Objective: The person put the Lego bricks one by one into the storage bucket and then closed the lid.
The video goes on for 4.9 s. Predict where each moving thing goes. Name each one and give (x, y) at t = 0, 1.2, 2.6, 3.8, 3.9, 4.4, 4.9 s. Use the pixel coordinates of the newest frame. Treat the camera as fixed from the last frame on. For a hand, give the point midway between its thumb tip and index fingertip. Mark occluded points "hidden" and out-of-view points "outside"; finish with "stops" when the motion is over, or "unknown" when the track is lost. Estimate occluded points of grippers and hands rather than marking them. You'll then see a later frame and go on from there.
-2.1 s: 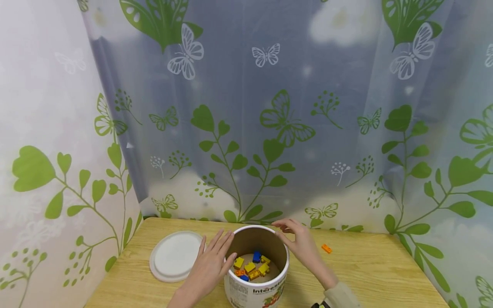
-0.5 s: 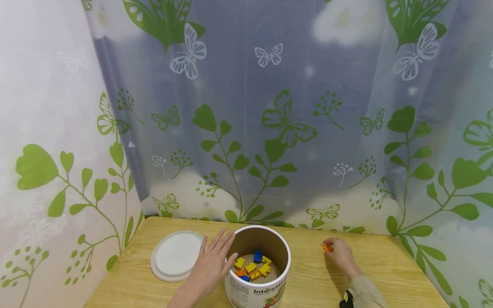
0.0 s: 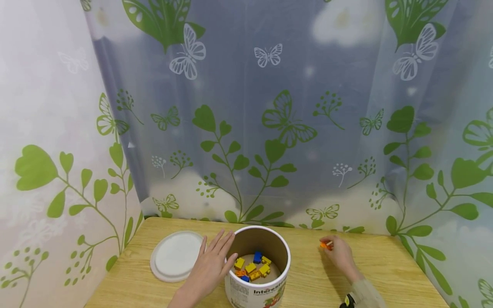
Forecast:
orange Lego brick: (324, 246) (303, 227) (261, 256) stops
right hand: (318, 240) (298, 223) (262, 236) (244, 234) (239, 234) (215, 239) (196, 246)

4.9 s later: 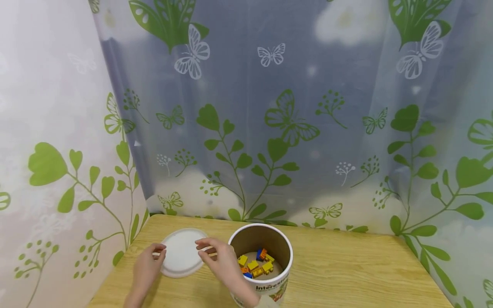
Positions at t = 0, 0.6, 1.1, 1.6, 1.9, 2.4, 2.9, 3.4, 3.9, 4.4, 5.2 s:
round white bucket lid: (183, 252) (183, 252) (182, 255) (177, 269) (175, 277) (173, 278) (168, 263) (165, 253) (183, 242) (214, 236) hidden
left hand: (170, 245) (161, 253) (160, 254) (154, 261) (153, 265) (151, 269) (145, 253) (141, 240) (158, 230) (187, 224) unknown
right hand: (199, 242) (193, 257) (198, 262) (202, 262) (204, 264) (202, 265) (201, 252) (201, 242) (218, 231) (245, 227) unknown

